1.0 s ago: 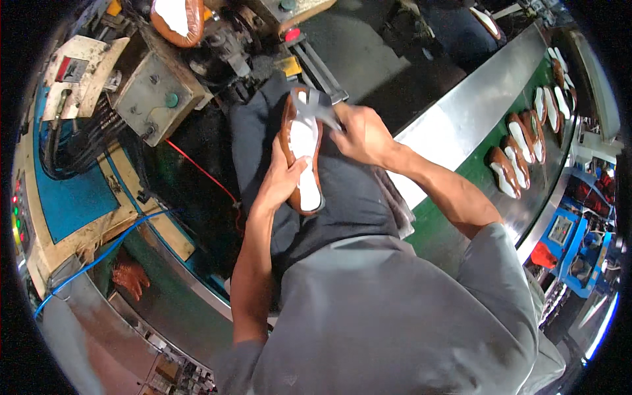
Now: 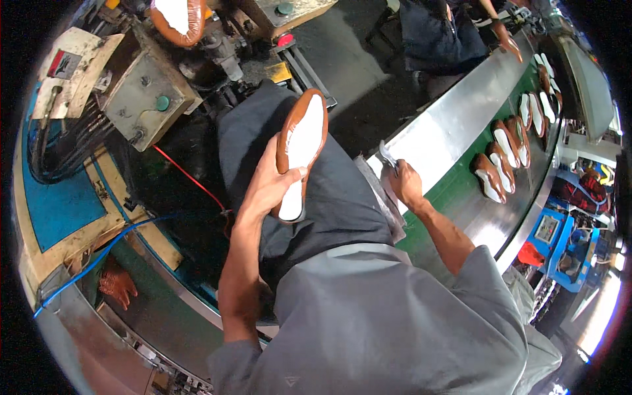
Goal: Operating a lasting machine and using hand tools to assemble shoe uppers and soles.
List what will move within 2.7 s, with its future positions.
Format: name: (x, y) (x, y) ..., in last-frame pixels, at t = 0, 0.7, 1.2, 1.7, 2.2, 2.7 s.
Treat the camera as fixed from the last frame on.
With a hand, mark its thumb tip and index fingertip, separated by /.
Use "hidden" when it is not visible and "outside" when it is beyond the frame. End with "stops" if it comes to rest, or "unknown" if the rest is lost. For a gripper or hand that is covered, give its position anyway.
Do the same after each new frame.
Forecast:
brown shoe with white insole: (300, 153) (252, 178) (254, 180) (301, 94) outside outside
brown shoe with white insole: (177, 16) (177, 16) (177, 16) (177, 16) (140, 94) (226, 181)
metal lasting pliers: (390, 163) (408, 167) (408, 167) (408, 167) (408, 167) hidden
left hand: (304, 171)/(291, 133) (210, 168)/(209, 159) (208, 165)/(212, 160) (158, 45)/(166, 43) (118, 121)/(136, 89) (212, 186)/(210, 174)
right hand: (389, 175)/(397, 161) (289, 217)/(253, 191) (291, 220)/(259, 208) (319, 159)/(300, 121) (192, 13)/outside (181, 50)/(161, 13)

